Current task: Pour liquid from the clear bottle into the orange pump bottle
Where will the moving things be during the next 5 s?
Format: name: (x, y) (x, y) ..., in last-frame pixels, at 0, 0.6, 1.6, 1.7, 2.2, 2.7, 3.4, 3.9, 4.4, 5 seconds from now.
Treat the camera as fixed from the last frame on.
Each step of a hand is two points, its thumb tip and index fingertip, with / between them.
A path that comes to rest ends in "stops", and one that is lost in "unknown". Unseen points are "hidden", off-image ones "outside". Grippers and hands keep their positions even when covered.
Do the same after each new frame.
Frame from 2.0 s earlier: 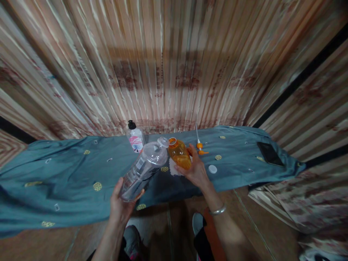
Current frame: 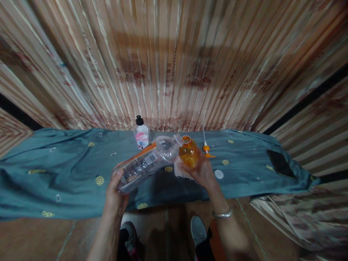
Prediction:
clear plastic bottle with orange label: (147, 162) (145, 163) (139, 165) stops
left hand: (125, 168)/(126, 164) (122, 169)/(124, 164) (115, 169)/(114, 164) (115, 169)/(114, 164) (115, 169)/(114, 163) (114, 169)/(111, 164) stops

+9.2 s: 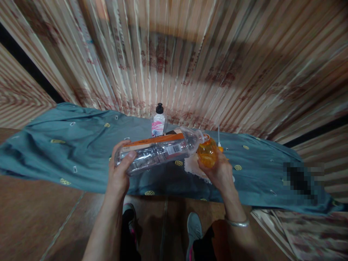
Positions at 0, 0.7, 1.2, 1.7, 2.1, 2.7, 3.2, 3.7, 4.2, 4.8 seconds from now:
clear plastic bottle with orange label: (159, 151) (159, 150) (159, 151) (159, 150) (159, 151) (159, 150) (159, 150) (159, 151) (161, 150) (169, 149)
left hand: (136, 151)/(128, 143) (136, 151)/(128, 144) (135, 151)/(127, 143) (135, 150)/(128, 143) (135, 151)/(128, 143) (135, 151)/(128, 143) (135, 151)/(128, 143) (135, 151)/(128, 143) (139, 150)/(130, 143) (149, 160)/(135, 139)

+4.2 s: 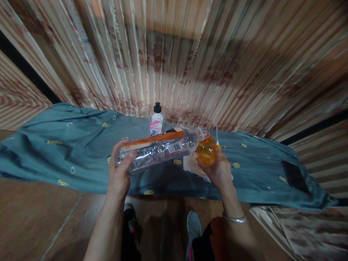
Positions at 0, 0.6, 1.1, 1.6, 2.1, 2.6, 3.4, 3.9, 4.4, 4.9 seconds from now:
clear plastic bottle with orange label: (159, 149) (166, 148) (169, 148) (169, 146) (169, 146) (169, 145) (168, 145) (167, 144) (167, 144) (164, 144)
left hand: (136, 150)/(127, 143) (146, 160)/(132, 139) (149, 161)/(133, 139) (150, 157)/(141, 146) (150, 156)/(138, 140) (149, 155)/(140, 142) (148, 153)/(142, 142) (146, 153)/(140, 141) (147, 153)/(141, 142) (145, 152)/(141, 147)

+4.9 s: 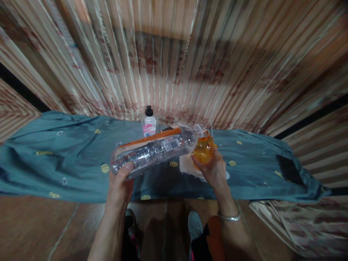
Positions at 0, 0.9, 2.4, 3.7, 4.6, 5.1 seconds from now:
left hand: (135, 159)/(131, 154) (134, 160)/(125, 145) (134, 160)/(128, 152) (132, 161)/(126, 152) (132, 161)/(125, 146) (134, 161)/(126, 147)

